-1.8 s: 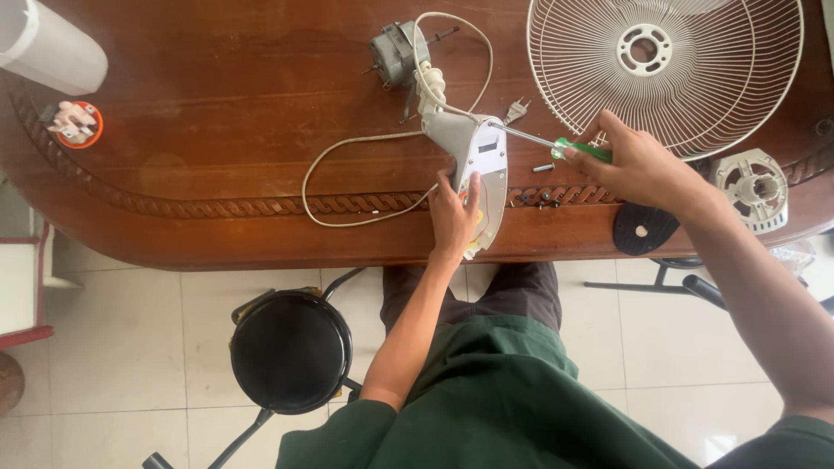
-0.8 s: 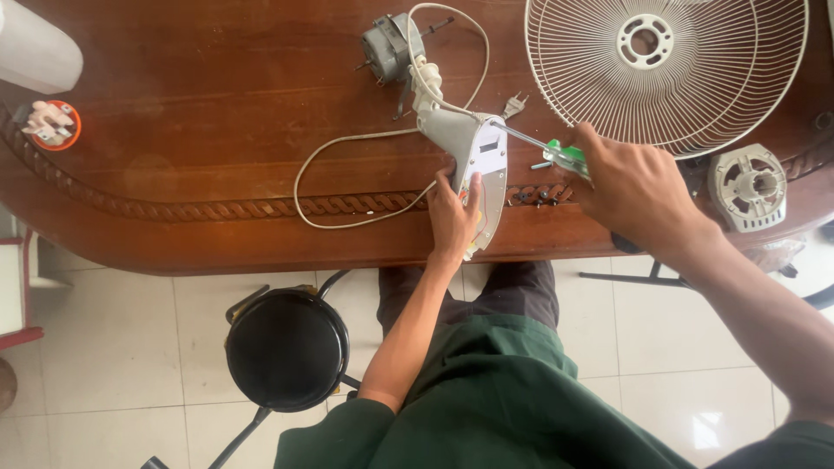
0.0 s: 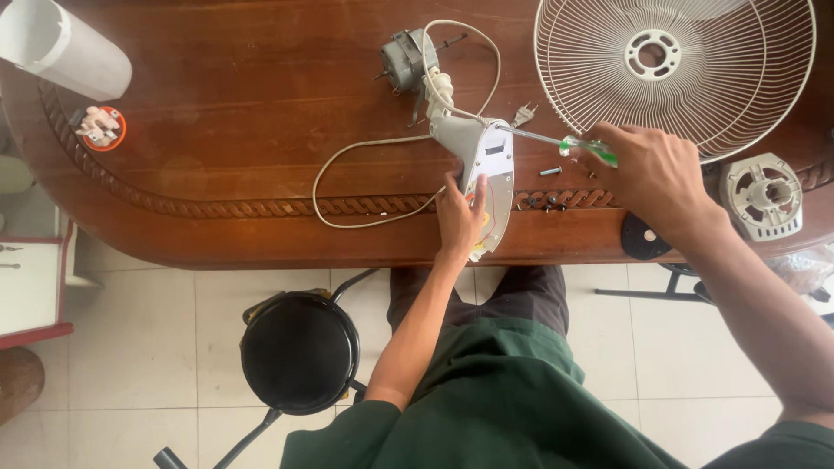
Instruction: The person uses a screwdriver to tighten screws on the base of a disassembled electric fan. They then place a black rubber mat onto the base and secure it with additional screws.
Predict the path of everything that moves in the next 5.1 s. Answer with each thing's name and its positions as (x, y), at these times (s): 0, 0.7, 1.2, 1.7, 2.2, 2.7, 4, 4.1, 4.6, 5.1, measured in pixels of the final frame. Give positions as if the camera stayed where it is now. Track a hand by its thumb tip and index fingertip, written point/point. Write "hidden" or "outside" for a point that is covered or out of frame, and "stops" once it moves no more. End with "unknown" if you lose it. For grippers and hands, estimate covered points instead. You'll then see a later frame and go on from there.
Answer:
green-handled screwdriver: (564, 143) (552, 142) (562, 144) (559, 146) (553, 145) (554, 158) (573, 196) stops
left hand: (488, 178)/(465, 174) (489, 182)/(467, 176) (488, 180)/(468, 175) (488, 179)/(465, 176) (487, 180)/(463, 174) (486, 178)/(464, 177) (476, 181)/(442, 174) (474, 181)/(441, 177) (477, 180)/(453, 176) (479, 178)/(462, 174)
right hand: (573, 159)/(591, 141) (558, 160)/(572, 135) (566, 158)/(599, 140) (580, 172)/(603, 140) (562, 174)/(592, 138) (567, 168)/(595, 161) (583, 213)/(599, 195) stops

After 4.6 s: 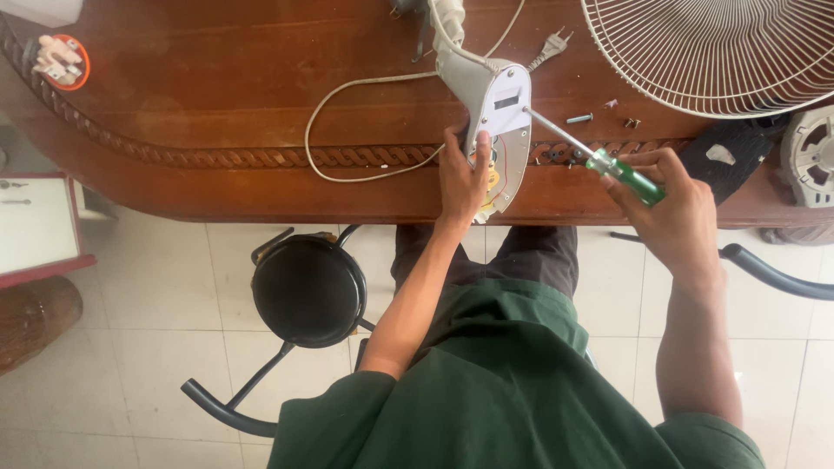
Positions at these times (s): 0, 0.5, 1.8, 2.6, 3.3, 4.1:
green-handled screwdriver: (596, 158) (595, 153) (583, 152) (584, 157) (621, 164) (618, 143)
white fan base with motor and cord: (494, 112) (494, 111) (493, 114) (492, 113) (480, 113) (474, 114)
left hand: (485, 136)/(460, 126) (487, 135)/(469, 125) (484, 141)/(469, 129) (488, 140)/(469, 130) (475, 138)/(454, 126) (467, 142)/(454, 137)
right hand: (604, 181)/(631, 164) (607, 179)/(631, 161) (590, 183)/(609, 168) (601, 164)/(614, 160) (620, 184)/(635, 175) (612, 172)/(626, 158)

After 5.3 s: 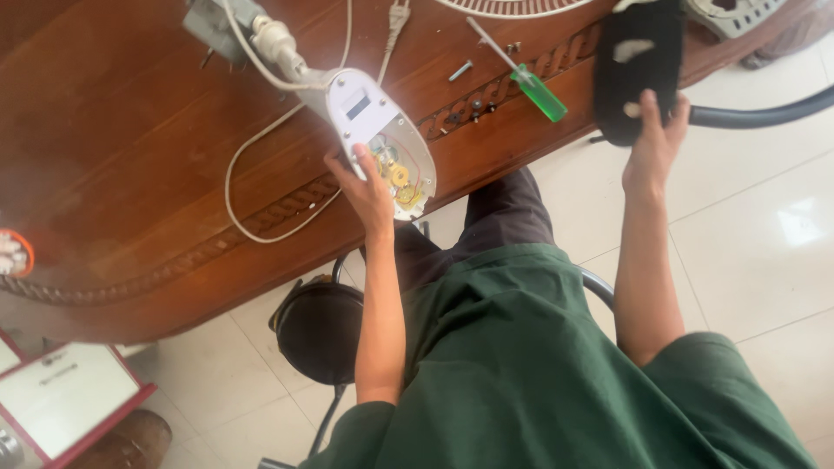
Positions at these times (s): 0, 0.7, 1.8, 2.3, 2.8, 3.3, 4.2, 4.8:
white fan base with motor and cord: (356, 117) (370, 102) (371, 103) (372, 101) (373, 101) (372, 101) (367, 103) (365, 104)
black rubber mat: (637, 69) (448, 144) (390, 156) (392, 161) (393, 162) stops
left hand: (358, 147)/(347, 142) (354, 162)/(366, 133) (387, 156)/(362, 131) (386, 154)/(363, 129) (389, 154)/(364, 130) (368, 158)/(363, 131) (355, 162)/(359, 132) (381, 172)/(359, 133)
right hand: (647, 94)/(661, 84) (467, 184)/(467, 157) (402, 208)/(394, 170) (409, 181)/(428, 129) (410, 184)/(427, 130) (415, 189)/(430, 131) (428, 179)/(443, 140) (434, 159)/(440, 128)

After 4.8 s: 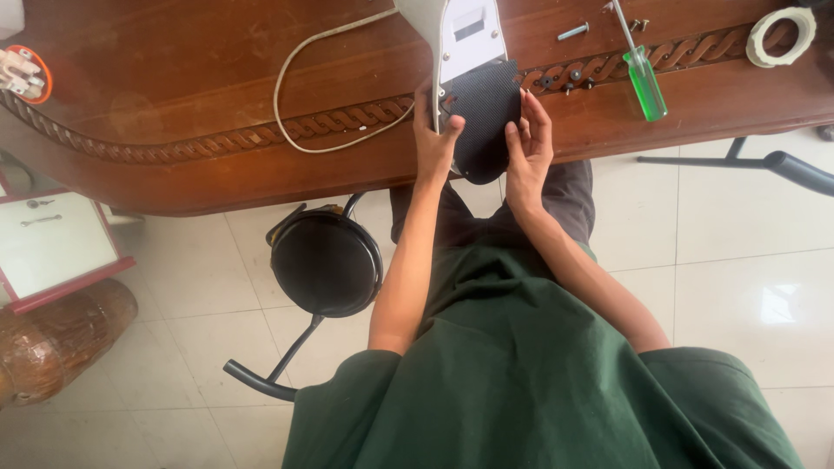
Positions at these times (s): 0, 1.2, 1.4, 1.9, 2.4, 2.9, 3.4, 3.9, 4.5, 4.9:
white fan base with motor and cord: (464, 43) (473, 44) (472, 41) (470, 44) (464, 51) (456, 57) stops
black rubber mat: (483, 120) (479, 118) (479, 115) (476, 117) (471, 121) stops
left hand: (459, 122)/(443, 74) (477, 113)/(449, 70) (473, 108)/(449, 71) (471, 107)/(447, 71) (465, 106)/(445, 81) (456, 104)/(437, 80) (452, 107)/(436, 83) stops
right hand: (510, 127)/(528, 96) (503, 125)/(515, 98) (500, 125)/(512, 97) (491, 118)/(514, 81) (484, 105)/(494, 86) (479, 106)/(492, 87) (478, 114)/(490, 89) (479, 114)/(491, 88) (494, 115)/(502, 87) (602, 93)/(606, 77)

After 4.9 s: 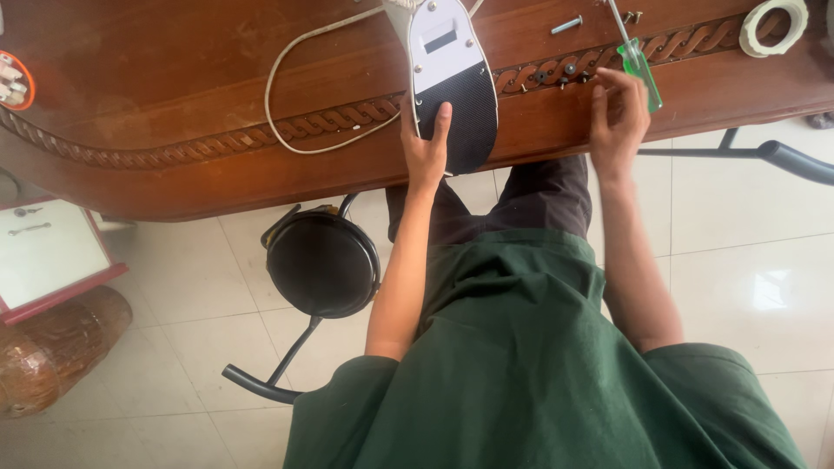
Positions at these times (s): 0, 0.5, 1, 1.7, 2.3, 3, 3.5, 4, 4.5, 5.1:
green-handled screwdriver: (628, 47) (628, 47) (628, 47) (628, 47) (628, 47) (628, 47) (628, 47) (628, 47) (628, 47) (642, 74)
small dark screw: (584, 78) (586, 77) (570, 79) (488, 77) stops
right hand: (595, 86)/(599, 71) (586, 84)/(593, 72) (570, 89)/(581, 69) (485, 86)/(498, 75) (485, 86)/(491, 75) (483, 80)/(493, 77) (482, 78)/(491, 79) (497, 82)/(513, 67) (630, 90)/(670, 55) (644, 116)/(665, 90)

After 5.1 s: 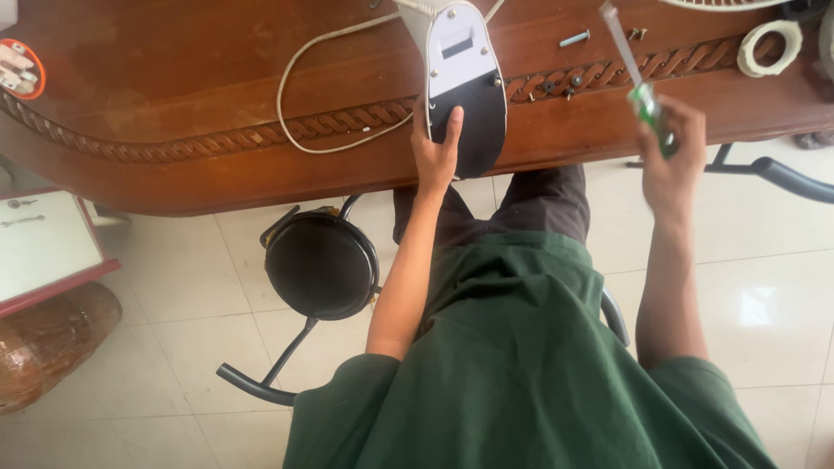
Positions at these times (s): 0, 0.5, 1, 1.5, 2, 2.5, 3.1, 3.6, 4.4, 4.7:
green-handled screwdriver: (640, 89) (560, 137) (553, 120) (557, 95) (552, 56) (554, 65) (557, 85) (556, 94) (547, 66) (546, 58)
white fan base with motor and cord: (457, 63) (455, 58) (458, 55) (461, 58) (470, 61) (470, 63) (464, 72) (468, 73) (463, 26) (462, 24)
black rubber mat: (470, 122) (466, 121) (469, 116) (472, 115) (479, 115) (477, 116) (468, 129) (471, 129) (468, 94) (467, 91)
small dark screw: (498, 82) (498, 82) (497, 83) (502, 80) (507, 69) (506, 76) (497, 90) (502, 92) (496, 53) (495, 48)
left hand: (456, 111)/(435, 83) (456, 106)/(438, 80) (459, 101)/(438, 77) (463, 104)/(441, 82) (472, 106)/(450, 88) (470, 106)/(445, 90) (461, 116)/(438, 95) (467, 121)/(438, 96) (462, 80)/(434, 48) (460, 75)/(439, 51)
right hand: (640, 128)/(661, 104) (574, 176)/(589, 147) (571, 173)/(583, 146) (578, 169)/(590, 140) (571, 153)/(578, 124) (578, 132)/(579, 126) (573, 147)/(589, 131) (580, 139)/(584, 142) (565, 113)/(580, 97) (567, 97)/(575, 88)

